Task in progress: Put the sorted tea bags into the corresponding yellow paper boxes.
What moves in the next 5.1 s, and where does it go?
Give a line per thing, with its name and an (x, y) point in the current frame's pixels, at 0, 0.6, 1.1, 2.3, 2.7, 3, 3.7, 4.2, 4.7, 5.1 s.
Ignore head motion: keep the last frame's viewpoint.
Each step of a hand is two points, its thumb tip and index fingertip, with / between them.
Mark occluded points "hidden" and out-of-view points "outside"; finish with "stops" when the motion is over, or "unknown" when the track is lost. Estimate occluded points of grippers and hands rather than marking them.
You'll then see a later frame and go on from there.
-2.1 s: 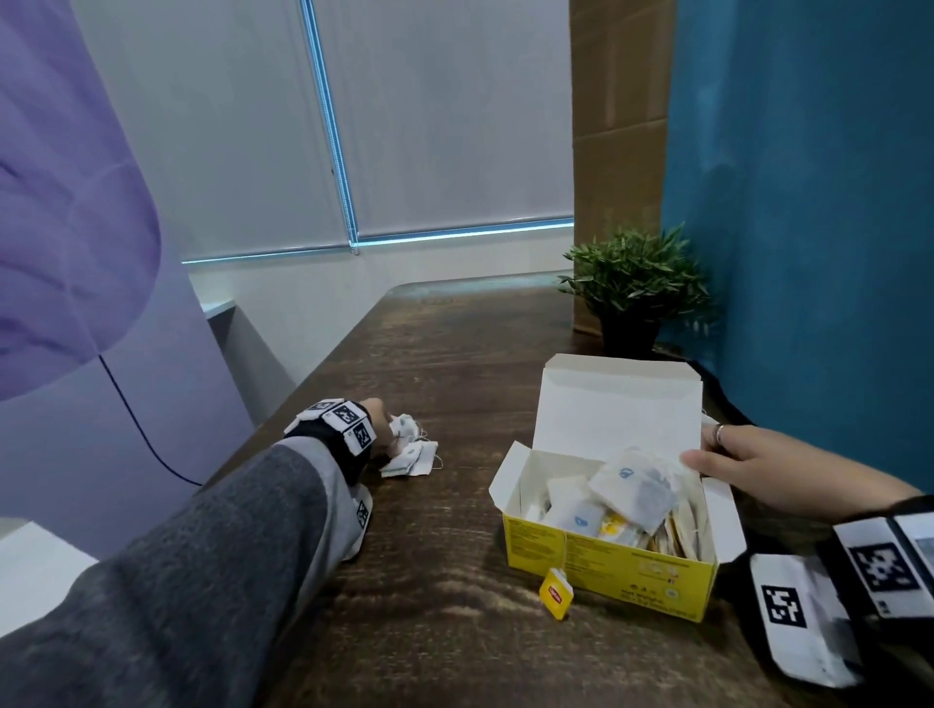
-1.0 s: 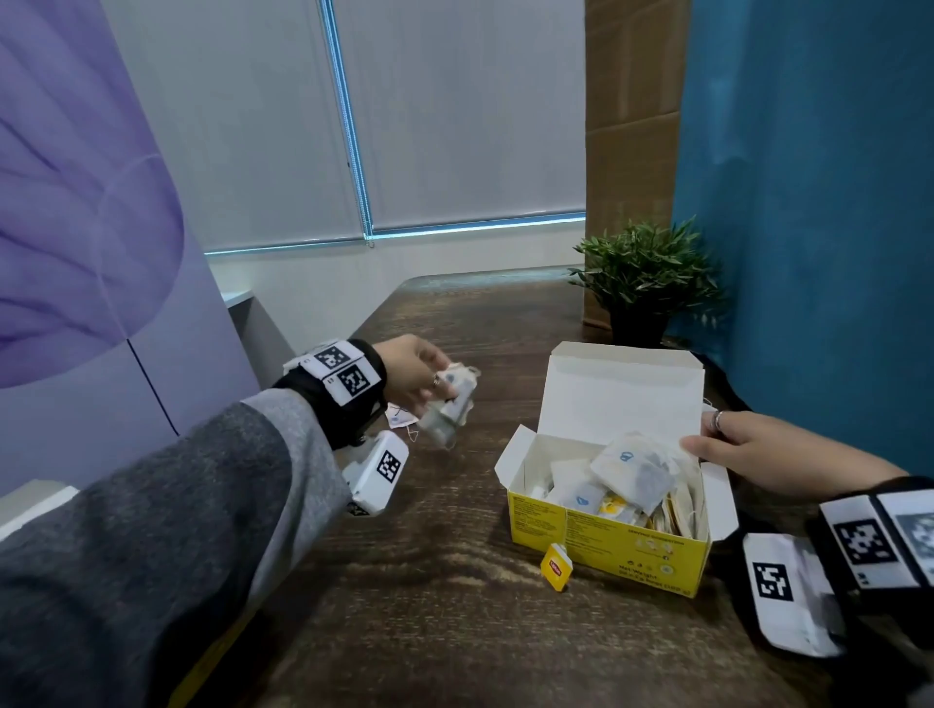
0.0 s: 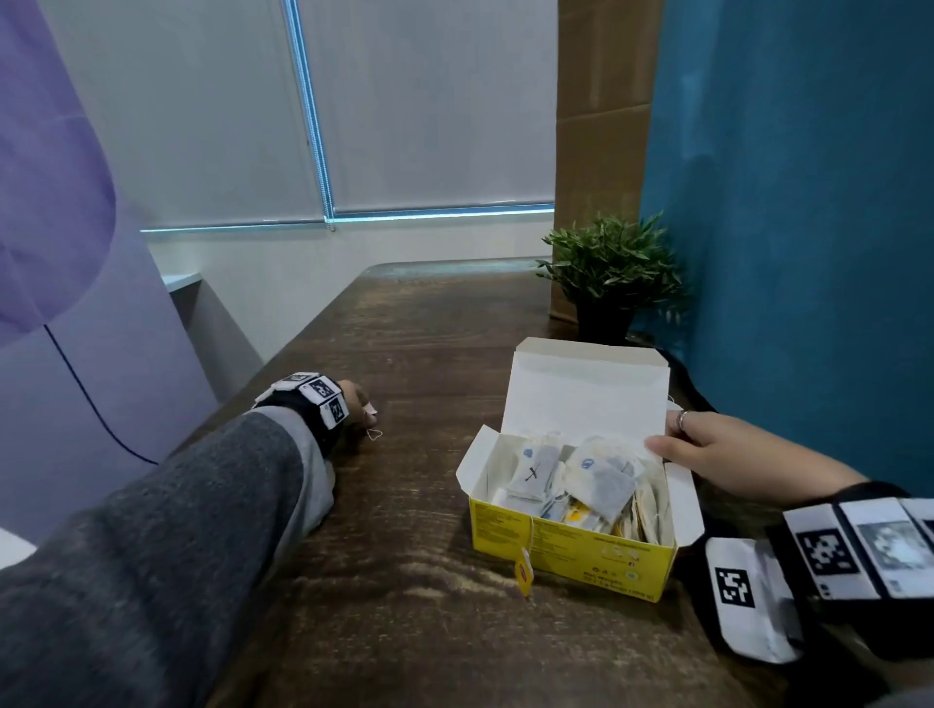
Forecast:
yellow Black Tea box: (574, 517) (574, 517) (574, 517) (574, 517) (545, 528) (550, 532) (547, 543) (548, 546) (547, 535) (547, 535)
white tea bag marked X: (369, 415) (408, 383) (520, 468) hidden hidden hidden hidden hidden hidden hidden
white tea bag with blue mark: (601, 479) (601, 479) (601, 479) (545, 478) (558, 495) (562, 521) hidden hidden hidden hidden
left hand: (368, 417)/(364, 413) (416, 400)/(432, 369) (527, 448)/(533, 394) (487, 483)/(504, 469) (460, 478)/(461, 436) (517, 508)/(474, 434) (456, 496)/(471, 437) (479, 493)/(472, 465) (504, 601)/(544, 549) (525, 510)/(511, 515)
right hand: (647, 439)/(677, 461) (651, 435)/(683, 460) (647, 434)/(672, 459) (555, 451)/(565, 436) (597, 470)/(620, 443) (561, 520)/(562, 471) (549, 481)/(566, 500) (612, 507)/(623, 461) (611, 503)/(605, 438) (615, 507)/(604, 442)

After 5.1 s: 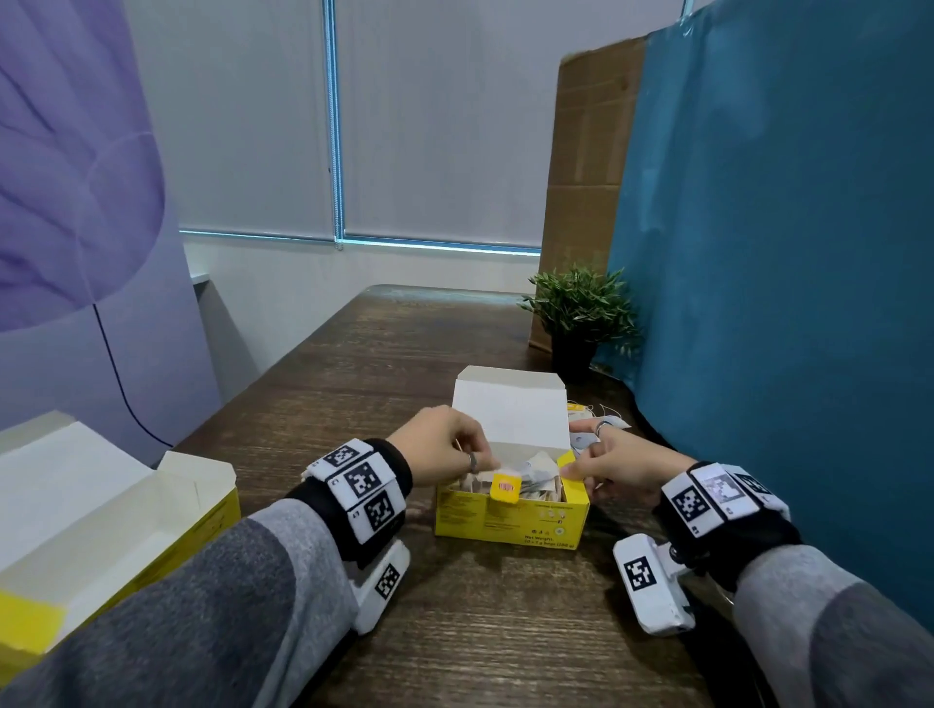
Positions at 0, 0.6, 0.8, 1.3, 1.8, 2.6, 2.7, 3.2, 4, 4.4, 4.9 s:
yellow Black Tea box: (512, 496) (508, 493) (502, 491) (500, 495) (499, 491) (490, 459) (466, 419) (405, 394) (382, 378) stops
yellow Green Tea box: (105, 552) (105, 552) (105, 552) (105, 552) (105, 552) (105, 552) (105, 552) (105, 552) (51, 589) (233, 465) (384, 411)
left hand: (499, 465)/(489, 469) (463, 469)/(444, 429) (457, 473)/(425, 408) (441, 488)/(459, 435) (459, 494)/(462, 436) (448, 459)/(451, 413) (430, 417)/(435, 379) (369, 391)/(373, 378) (207, 298)/(203, 249) (182, 334)/(149, 283) (369, 405)/(373, 364)
right hand: (563, 476)/(561, 433) (559, 477)/(549, 428) (551, 470)/(541, 421) (540, 473)/(526, 437) (535, 483)/(523, 447) (530, 458)/(520, 426) (508, 421)/(499, 392) (443, 395)/(446, 384) (186, 503)/(217, 495) (348, 419)/(348, 415) (476, 363)/(478, 405)

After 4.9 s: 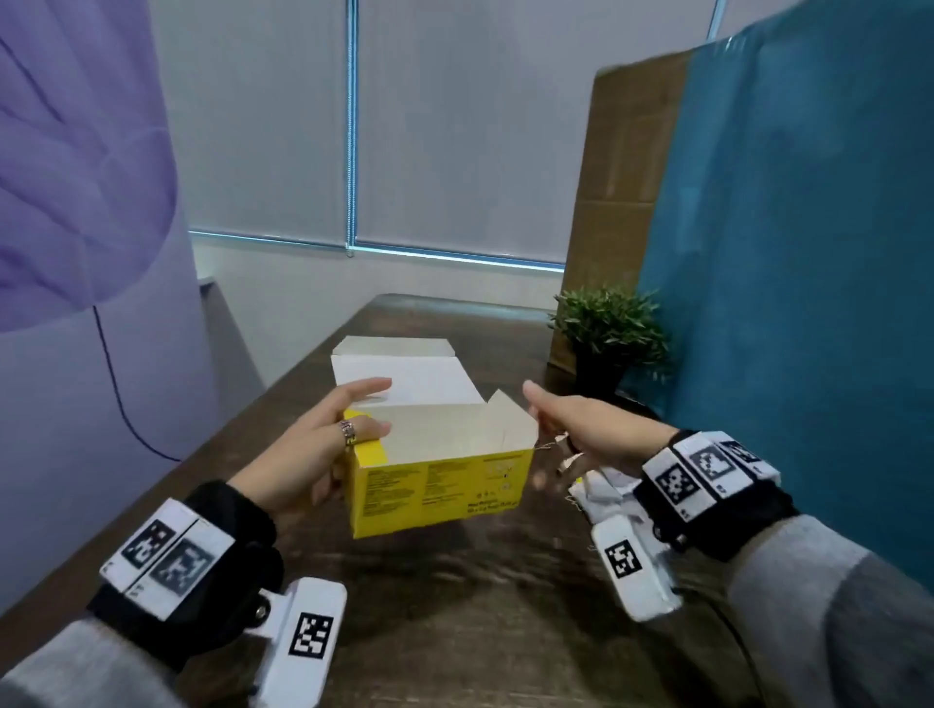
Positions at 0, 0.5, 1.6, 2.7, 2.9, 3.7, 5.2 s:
yellow Green Tea box: (435, 460) (482, 480) (442, 504) (431, 513) (423, 510) (426, 503) (418, 499)
large bunch of white tea bags: (601, 493) (596, 471) (486, 435) (427, 508) (426, 509) (397, 500) (397, 500)
small stack of white tea bags: hidden hidden hidden hidden hidden (560, 445) (508, 384)
left hand: (398, 438)/(402, 389) (435, 496)/(442, 439) (430, 502)/(430, 442) (406, 493)/(426, 443) (404, 484)/(431, 443) (405, 489)/(429, 445) (386, 480)/(415, 438)
right hand: (516, 393)/(518, 440) (587, 470)/(586, 436) (501, 419)/(492, 388) (418, 504)/(419, 484) (412, 522)/(410, 493) (491, 398)/(483, 397) (508, 383)/(505, 362)

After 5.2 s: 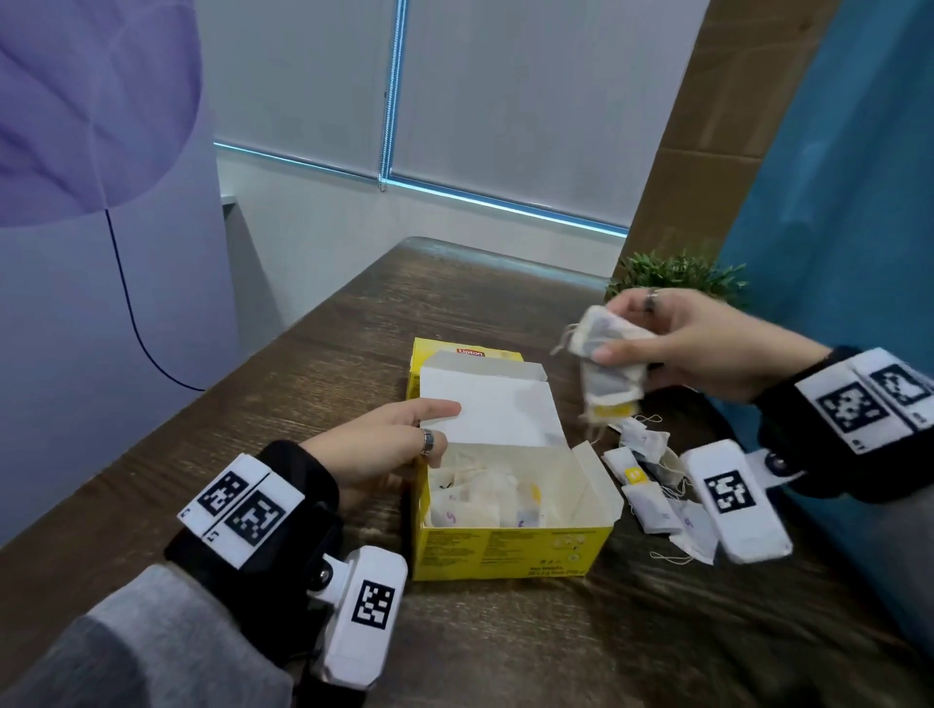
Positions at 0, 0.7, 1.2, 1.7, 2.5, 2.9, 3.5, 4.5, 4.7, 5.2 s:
small stack of white tea bags: (610, 362) (510, 477) (511, 480) (511, 480) (511, 480) (511, 480) (511, 480) (511, 480) (511, 480) (458, 470)
loose bunch of white tea bags: (671, 504) (671, 495) (670, 492) (667, 477) (669, 487) (687, 494) (683, 462) (559, 478) (531, 461) (536, 490)
right hand: (605, 360)/(597, 333) (511, 465)/(503, 450) (644, 464)/(663, 430) (677, 444)/(668, 435) (645, 472)/(657, 454) (671, 480)/(668, 474) (666, 470)/(665, 445) (536, 463)/(537, 453) (504, 408)/(506, 405) (448, 450)/(458, 431)

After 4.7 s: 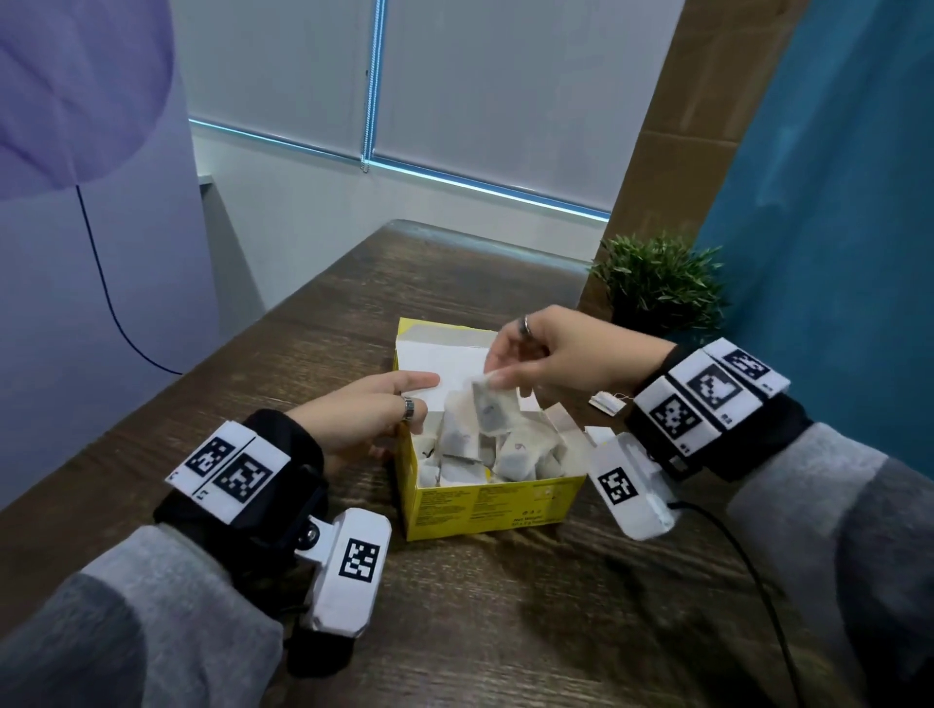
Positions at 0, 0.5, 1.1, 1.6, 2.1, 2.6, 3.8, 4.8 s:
small stack of white tea bags: (460, 426) (444, 443) (453, 457) (446, 455) stops
loose bunch of white tea bags: (514, 431) (518, 457) (518, 457) (519, 453) (528, 454) stops
tea bags with yellow tags: (600, 436) (600, 436) (600, 436) (600, 436) (600, 436) (646, 402) (591, 402) (495, 450)
left hand: (423, 429)/(452, 383) (416, 426)/(453, 384) (418, 434)/(452, 383) (408, 435)/(447, 385) (415, 445)/(449, 386) (404, 442)/(448, 386) stops
right hand: (488, 382)/(490, 379) (434, 423)/(443, 406) (446, 437)/(450, 432) (523, 463)/(513, 437) (598, 380)/(608, 383) (634, 401)/(641, 404) (592, 407)/(604, 396) (506, 444)/(493, 419)

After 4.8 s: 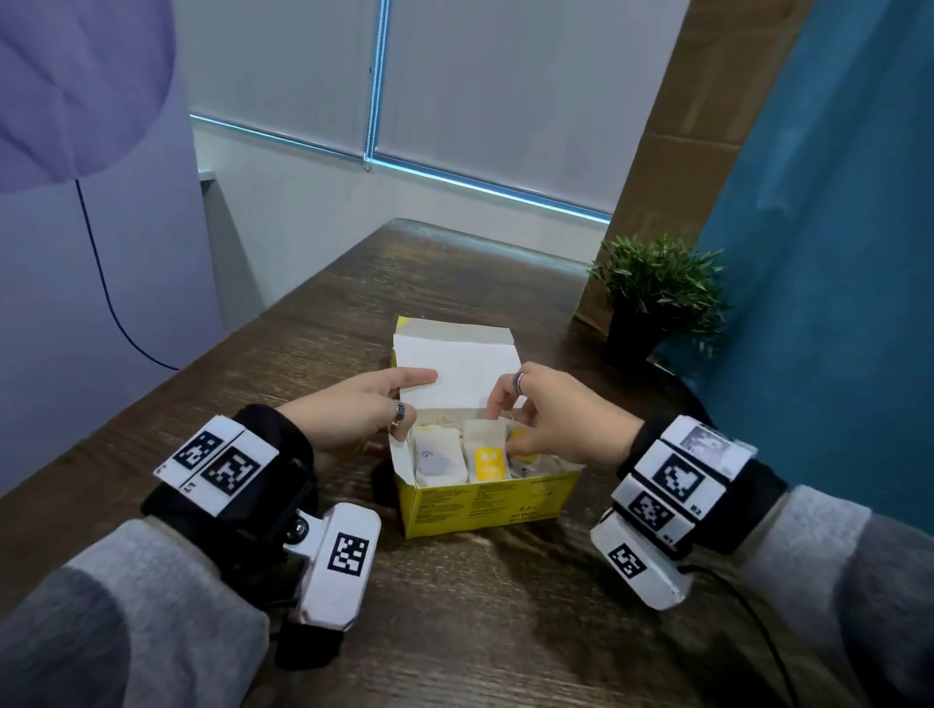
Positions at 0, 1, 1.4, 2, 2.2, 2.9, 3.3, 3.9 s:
yellow Green Tea box: (482, 469) (487, 472) (559, 473) (578, 466) (581, 472) (579, 480) (573, 480) (604, 414)
tea bags with yellow tags: (487, 451) (600, 464) (600, 464) (600, 464) (600, 464) hidden hidden hidden
left hand: (397, 435)/(436, 385) (409, 436)/(434, 372) (494, 425)/(500, 380) (519, 442)/(499, 355) (515, 442)/(510, 337) (528, 476)/(549, 410) (510, 500)/(547, 417) (565, 434)/(562, 369)
right hand: (501, 446)/(488, 419) (569, 448)/(570, 422) (621, 451)/(613, 419) (629, 469)/(631, 416) (631, 478)/(638, 435) (622, 487)/(599, 423) (611, 498)/(598, 427) (640, 443)/(627, 369)

